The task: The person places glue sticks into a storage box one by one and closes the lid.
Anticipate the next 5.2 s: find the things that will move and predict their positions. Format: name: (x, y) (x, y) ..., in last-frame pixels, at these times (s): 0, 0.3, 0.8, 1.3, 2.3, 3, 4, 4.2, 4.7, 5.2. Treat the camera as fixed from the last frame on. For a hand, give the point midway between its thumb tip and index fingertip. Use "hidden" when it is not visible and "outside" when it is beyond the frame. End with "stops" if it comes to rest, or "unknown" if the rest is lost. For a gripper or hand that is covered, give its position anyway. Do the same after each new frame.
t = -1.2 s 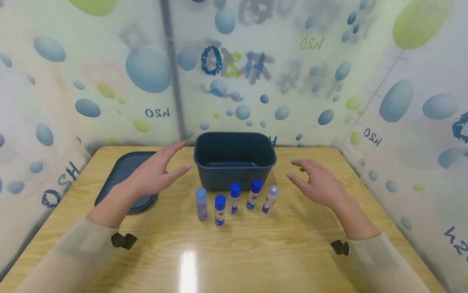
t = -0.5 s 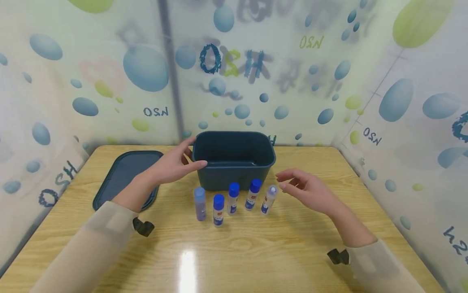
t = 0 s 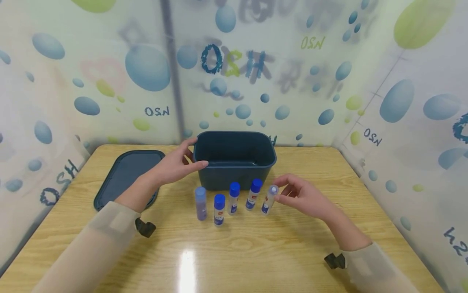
white glue stick with clear cap: (269, 199) (270, 199) (270, 200) (281, 186) (266, 149) (245, 142) (226, 145) (224, 148) (221, 153) (217, 154)
right hand: (270, 193) (269, 194) (270, 194) (281, 179) (267, 137) (244, 131) (222, 135) (220, 139) (218, 143) (214, 144)

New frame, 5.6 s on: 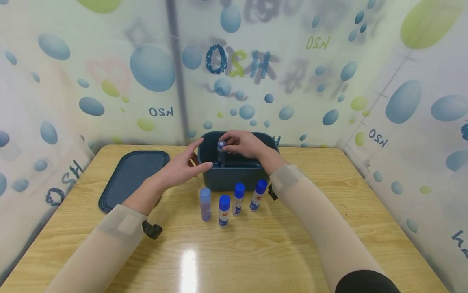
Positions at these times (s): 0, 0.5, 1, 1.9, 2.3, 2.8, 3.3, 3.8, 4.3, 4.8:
right hand: (218, 145) (218, 142) (220, 131) (254, 146) (268, 168) (272, 185) (262, 188) (256, 189) (257, 190) (262, 183)

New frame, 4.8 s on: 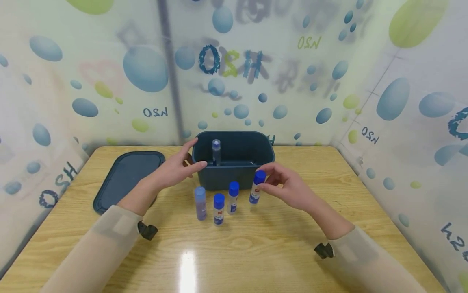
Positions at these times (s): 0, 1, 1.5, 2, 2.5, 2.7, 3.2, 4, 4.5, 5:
white glue stick with blue cap: (257, 187) (254, 151) (247, 140) (237, 142) (235, 144) (235, 146) (235, 151) stops
right hand: (255, 181) (254, 139) (246, 129) (235, 130) (231, 134) (232, 136) (231, 144) stops

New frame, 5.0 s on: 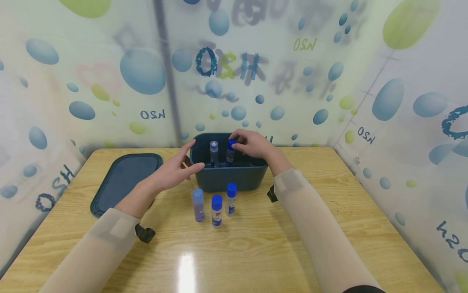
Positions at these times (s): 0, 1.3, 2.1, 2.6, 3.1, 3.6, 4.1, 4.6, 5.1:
right hand: (227, 143) (227, 145) (226, 143) (229, 132) (235, 142) (247, 176) (234, 192) (227, 192) (231, 192)

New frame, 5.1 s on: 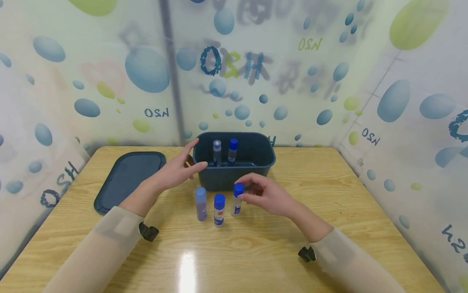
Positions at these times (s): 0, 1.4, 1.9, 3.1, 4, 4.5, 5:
white glue stick with blue cap: (238, 199) (263, 152) (265, 137) (248, 147) (247, 153) stops
right hand: (234, 192) (265, 139) (266, 125) (245, 136) (244, 143) stops

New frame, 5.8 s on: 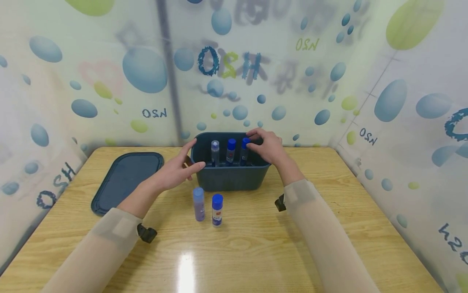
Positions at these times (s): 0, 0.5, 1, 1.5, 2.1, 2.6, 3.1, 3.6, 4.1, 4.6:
white glue stick with blue cap: (217, 210) (217, 210) (217, 210) (217, 210) (217, 210) (217, 210) (217, 210) (217, 210) (223, 208) (232, 196)
right hand: (243, 139) (245, 135) (250, 134) (251, 152) (234, 185) (219, 199) (212, 204) (212, 207) (217, 203) (226, 191)

